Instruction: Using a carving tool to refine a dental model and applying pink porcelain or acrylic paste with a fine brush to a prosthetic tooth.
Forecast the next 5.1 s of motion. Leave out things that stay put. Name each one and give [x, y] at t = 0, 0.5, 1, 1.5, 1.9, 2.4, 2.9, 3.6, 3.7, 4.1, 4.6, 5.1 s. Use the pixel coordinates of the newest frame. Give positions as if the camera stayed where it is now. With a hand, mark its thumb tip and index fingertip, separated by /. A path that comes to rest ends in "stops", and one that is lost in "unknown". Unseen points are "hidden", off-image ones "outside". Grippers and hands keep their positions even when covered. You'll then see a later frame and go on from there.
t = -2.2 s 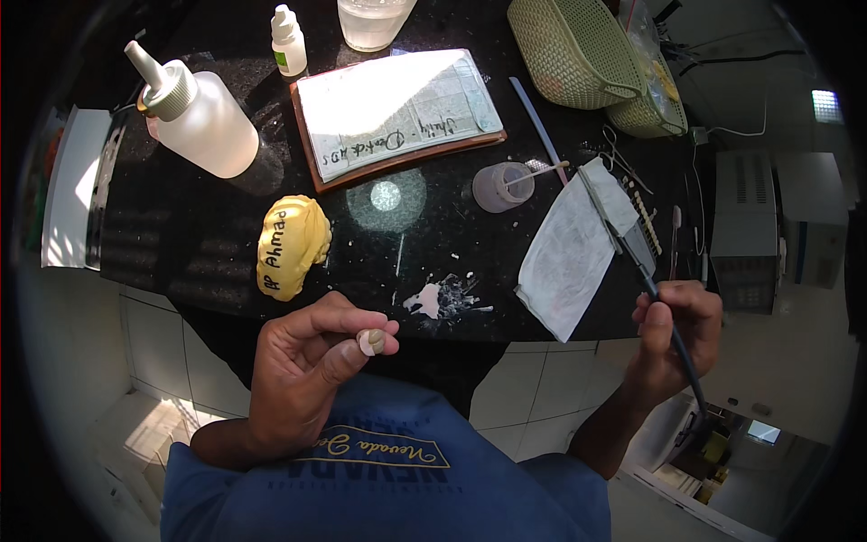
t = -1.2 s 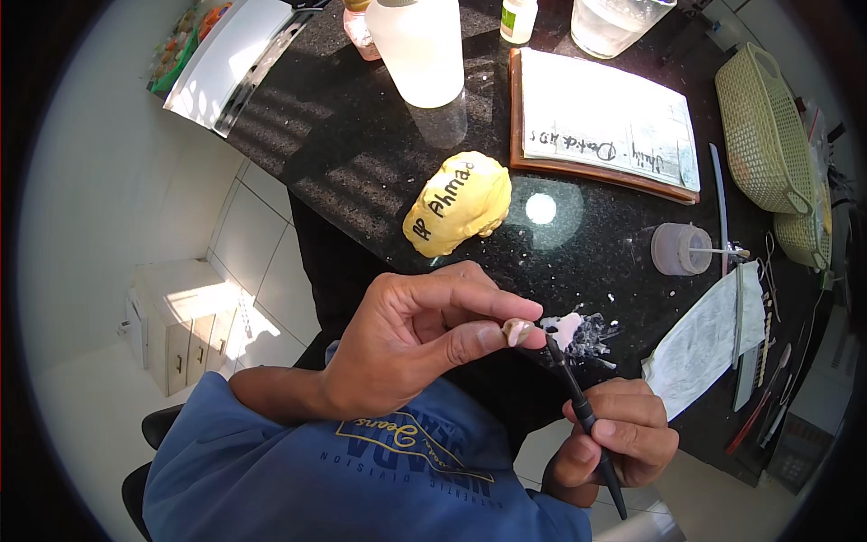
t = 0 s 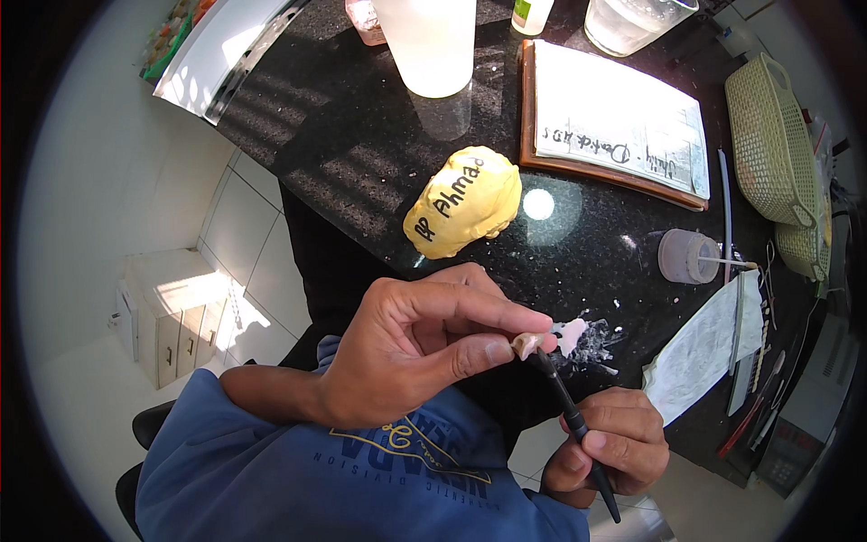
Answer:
small prosthetic tooth piece with pink gum: [526, 344] [526, 345] [505, 337] [509, 341] [515, 360] [531, 361] [536, 361] [523, 372] stops
fine black-handled brush: [577, 427] [586, 425] [799, 385] outside hidden [695, 468] [657, 457] [588, 475] [587, 475] [577, 469] stops
left hand: [506, 350]/[540, 329] [507, 349]/[538, 330] [495, 341]/[527, 321] [481, 341]/[524, 317] [489, 351]/[528, 336] [506, 353]/[545, 338] [505, 351]/[542, 333] [506, 373]/[531, 348] [506, 372]/[529, 347] [505, 368]/[515, 348] stops
right hand: [560, 440]/[596, 435] [558, 444]/[604, 438] [810, 389]/[827, 348] outside unknown

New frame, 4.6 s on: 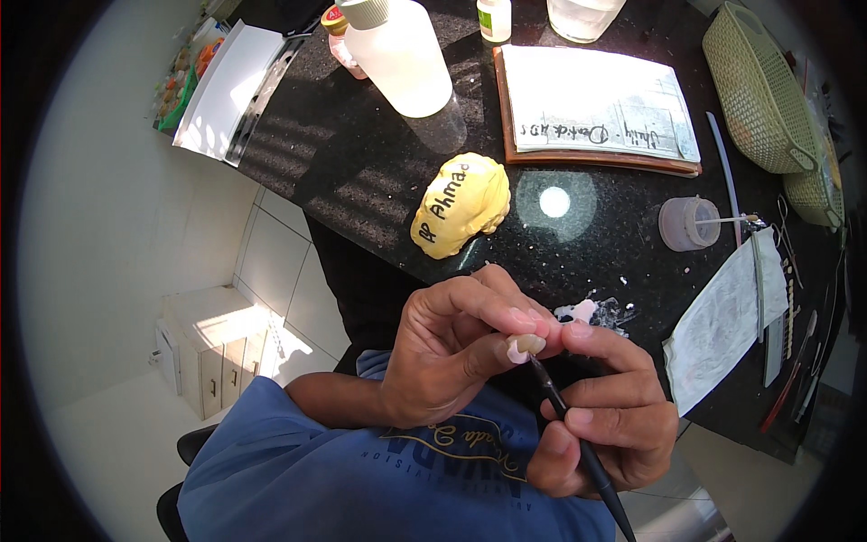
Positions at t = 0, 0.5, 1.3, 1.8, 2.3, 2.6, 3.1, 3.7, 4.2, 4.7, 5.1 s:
small prosthetic tooth piece with pink gum: [524, 347] [523, 346] [596, 363] [622, 364] [690, 347] [706, 351] [697, 343] [654, 335] [636, 330] [519, 363] [524, 363]
fine black-handled brush: [585, 444] [584, 441] [691, 475] [669, 391] [730, 425] [739, 419] [752, 430] [788, 394] [791, 397] [690, 398] [675, 391]
white paper tissue: [723, 320] [723, 320] [723, 320] [729, 298] [749, 310] [755, 305] [724, 315] stops
left hand: [510, 352]/[518, 325] [510, 352]/[518, 327] [574, 365]/[601, 342] [602, 372]/[623, 342] [678, 351]/[688, 331] [696, 359]/[703, 333] [689, 345]/[697, 324] [632, 334]/[650, 318] [610, 328]/[633, 313] [502, 364]/[514, 350] [499, 361]/[510, 359]
right hand: [543, 423]/[579, 408] [541, 423]/[580, 405] [697, 417]/[704, 416] [657, 340]/[682, 328] [716, 365]/[736, 358] [707, 375]/[734, 360] [734, 409]/[743, 369] [755, 356]/[756, 350] [775, 359]/[781, 348] [659, 378]/[676, 355] [653, 369]/[672, 355]

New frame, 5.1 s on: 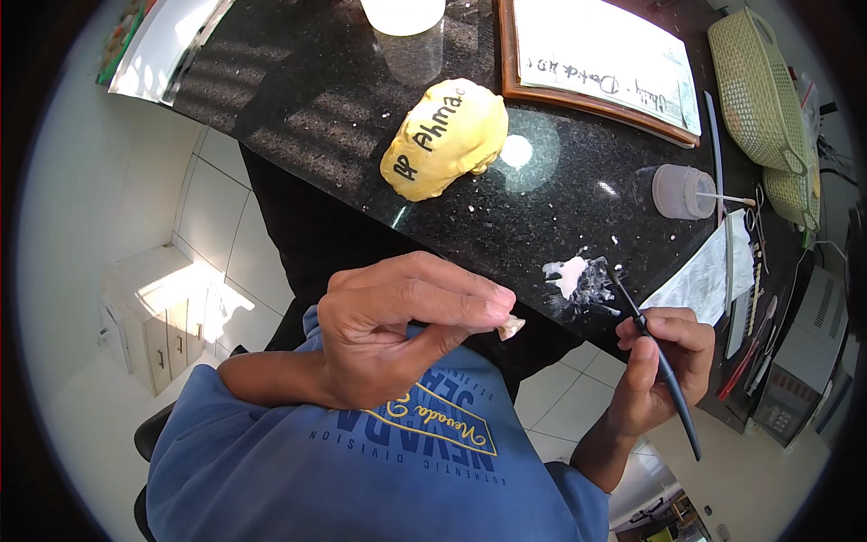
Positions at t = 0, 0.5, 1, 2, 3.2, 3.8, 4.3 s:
small prosthetic tooth piece with pink gum: [511, 327] [514, 324] [520, 305] [519, 310] [529, 313] stops
fine black-handled brush: [660, 359] [664, 361] [639, 358] [639, 363] [610, 384] [611, 385] [652, 358]
left hand: [479, 323]/[497, 322] [473, 312]/[493, 319] [480, 296]/[502, 298] [488, 306]/[501, 300] [503, 313]/[508, 307] [503, 312]/[509, 308] [495, 311]/[500, 307]
right hand: [638, 335]/[657, 322] [638, 336]/[658, 322] [611, 336]/[641, 326] [616, 347]/[638, 345] [599, 399]/[615, 379] [599, 400]/[615, 379] [620, 372]/[646, 354]

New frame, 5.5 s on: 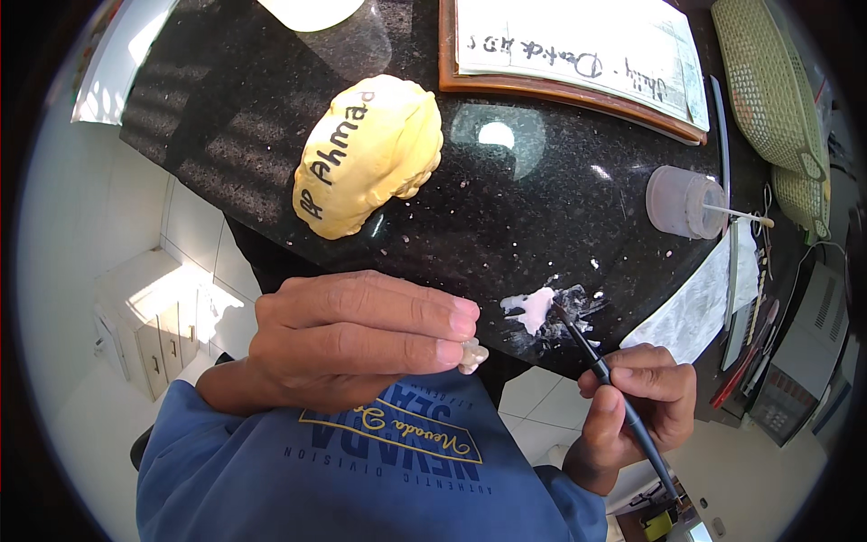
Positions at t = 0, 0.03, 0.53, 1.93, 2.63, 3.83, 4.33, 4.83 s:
small prosthetic tooth piece with pink gum: [473, 356] [474, 356] [484, 349] [485, 349] [485, 350] [472, 339] [448, 358] [467, 358]
fine black-handled brush: [620, 400] [622, 401] [590, 414] [585, 419] [580, 420] [628, 403] [625, 395] [617, 385]
left hand: [437, 340]/[443, 351] [437, 340]/[442, 352] [457, 344]/[460, 344] [463, 356]/[459, 345] [465, 359]/[459, 347] [444, 331]/[445, 331] [429, 355]/[416, 332] [445, 348]/[440, 344]
right hand: [592, 383]/[624, 370] [592, 384]/[624, 370] [570, 439]/[600, 414] [564, 440]/[592, 418] [566, 439]/[587, 418] [596, 380]/[631, 372] [600, 362]/[623, 359] [588, 354]/[618, 351]

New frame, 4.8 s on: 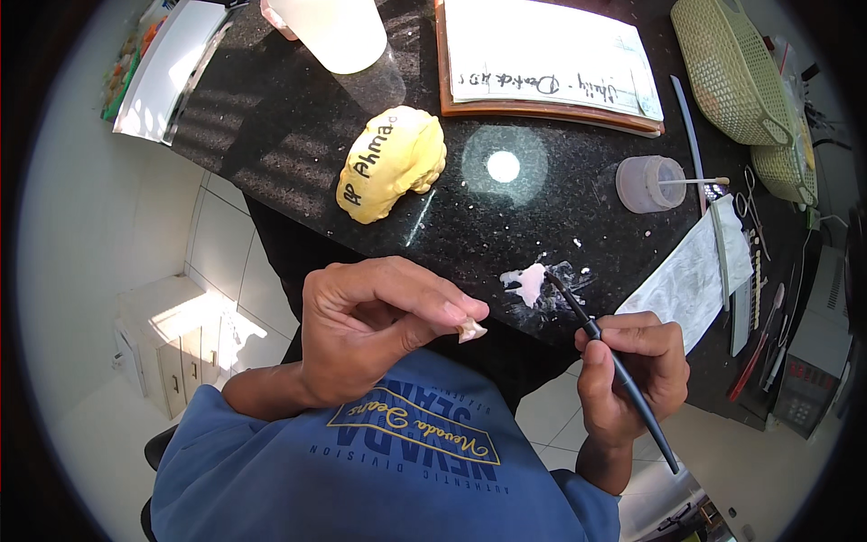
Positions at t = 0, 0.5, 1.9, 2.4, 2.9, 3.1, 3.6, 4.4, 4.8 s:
small prosthetic tooth piece with pink gum: [471, 331] [480, 338] [488, 341] stops
fine black-handled brush: [616, 366] [612, 369] [602, 386] stops
left hand: [453, 323]/[448, 318] [459, 332]/[463, 322] [467, 328]/[471, 329] unknown
right hand: [585, 339]/[613, 333] [582, 345]/[610, 337] [588, 403]/[615, 378] [587, 398]/[607, 377] [592, 403]/[617, 376] [585, 399]/[603, 377] [584, 399]/[605, 381] [582, 401]/[604, 379] [580, 406]/[605, 380]

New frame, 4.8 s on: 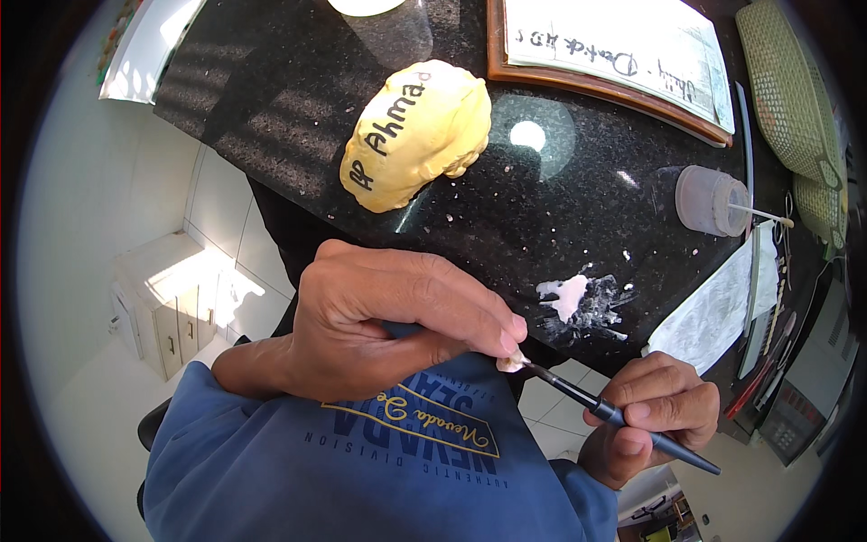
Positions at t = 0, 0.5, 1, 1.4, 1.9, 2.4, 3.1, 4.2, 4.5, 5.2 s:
small prosthetic tooth piece with pink gum: [512, 360] [509, 361] [500, 357] [567, 400] [665, 399] [682, 398] [664, 389] [598, 357] [622, 364] [586, 377]
fine black-handled brush: [622, 419] [619, 417] [749, 449] [678, 387] [720, 421] [736, 406] [729, 432] [781, 386] [729, 248] hidden
white paper tissue: [717, 308] [717, 308] [717, 308] [717, 308] [757, 325] [749, 324] [705, 327] stops
left hand: [491, 343]/[495, 346] [489, 342]/[491, 348] [481, 331]/[484, 345] [541, 368]/[559, 392] [644, 390]/[660, 384] [679, 392]/[681, 379] [651, 381]/[654, 369] [560, 363]/[569, 329] [592, 360]/[589, 320] [549, 380]/[547, 353]
right hand: [599, 431]/[628, 408] [596, 430]/[626, 407] [703, 520]/[729, 473] [629, 348]/[673, 333] [698, 377]/[708, 373] [693, 397]/[708, 389] [720, 473]/[740, 375] [750, 366]/[741, 356] [707, 326]/[719, 318] unknown

